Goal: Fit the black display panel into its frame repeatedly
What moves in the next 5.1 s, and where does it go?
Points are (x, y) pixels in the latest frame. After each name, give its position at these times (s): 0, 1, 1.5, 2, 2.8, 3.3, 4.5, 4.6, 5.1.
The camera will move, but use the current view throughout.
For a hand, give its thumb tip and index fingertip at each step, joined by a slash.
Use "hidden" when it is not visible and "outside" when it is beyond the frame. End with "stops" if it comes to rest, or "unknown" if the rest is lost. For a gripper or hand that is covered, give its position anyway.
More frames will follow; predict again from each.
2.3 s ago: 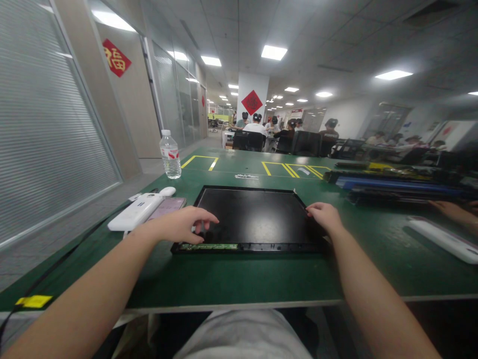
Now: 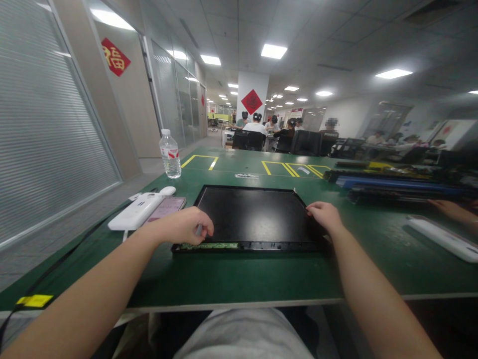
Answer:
left hand: (197, 236)/(209, 240) (194, 216)/(199, 218) unknown
right hand: (311, 210)/(306, 210) (311, 210)/(306, 209) (308, 234)/(301, 206) (313, 244)/(300, 209) (312, 243)/(300, 211) unknown

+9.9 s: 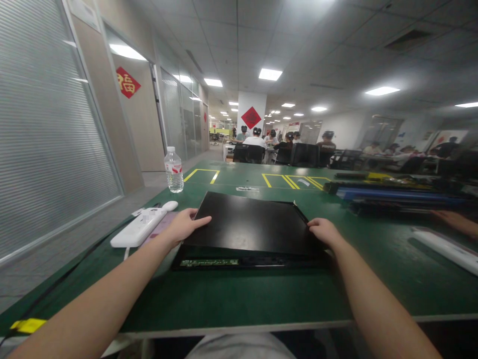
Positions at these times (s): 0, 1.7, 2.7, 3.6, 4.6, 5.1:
black display panel: (252, 222) (325, 199) (333, 208) stops
left hand: (213, 218)/(207, 216) (209, 235)/(211, 218) (209, 237)/(211, 226) (208, 237)/(212, 227) (190, 239)/(212, 230) (195, 235)/(213, 229)
right hand: (312, 230)/(305, 226) (360, 210)/(368, 213) (346, 218)/(356, 217) (341, 223)/(347, 220) (342, 221)/(344, 217) (342, 213)/(346, 210)

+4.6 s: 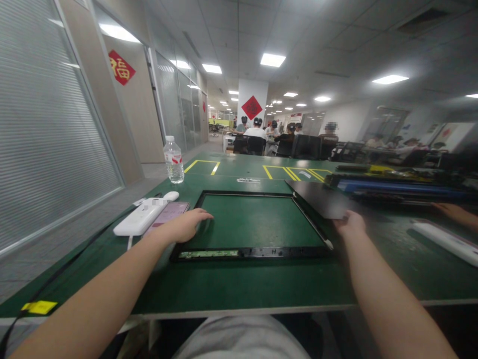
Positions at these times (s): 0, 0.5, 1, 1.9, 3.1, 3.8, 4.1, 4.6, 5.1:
black display panel: (330, 200) (333, 197) (306, 198) (247, 200) (245, 208) (249, 208) stops
left hand: (192, 228)/(214, 220) (197, 225)/(214, 219) (204, 205)/(209, 200) (194, 192)/(200, 179) (195, 196)/(199, 187) (202, 200)/(204, 190) (201, 199)/(202, 192) (197, 201)/(203, 193) (200, 203)/(207, 193)

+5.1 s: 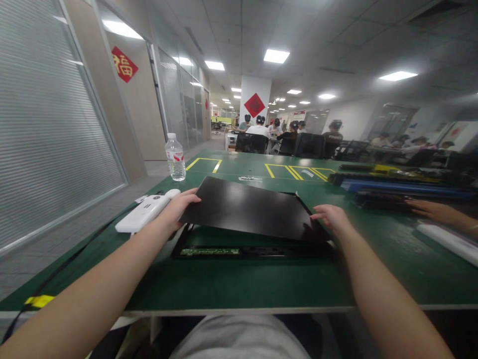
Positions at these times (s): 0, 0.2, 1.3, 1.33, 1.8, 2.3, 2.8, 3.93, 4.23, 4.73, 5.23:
black display panel: (250, 207) (251, 209) (253, 213) (253, 213) (253, 214) (253, 214) (253, 213) (253, 214) (254, 217) stops
left hand: (201, 201)/(208, 191) (203, 204)/(209, 194) (205, 209)/(208, 201) stops

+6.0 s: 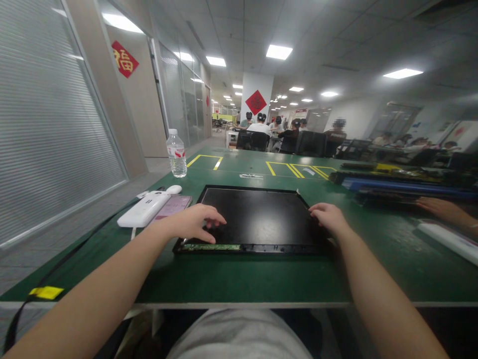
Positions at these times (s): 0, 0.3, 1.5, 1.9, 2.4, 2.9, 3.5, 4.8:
left hand: (216, 243)/(226, 227) (216, 241)/(227, 229) (214, 242)/(225, 234) (214, 241)/(226, 234) (213, 240)/(225, 235) (212, 240)/(226, 236) (217, 242)/(227, 236) (195, 217)/(209, 210)

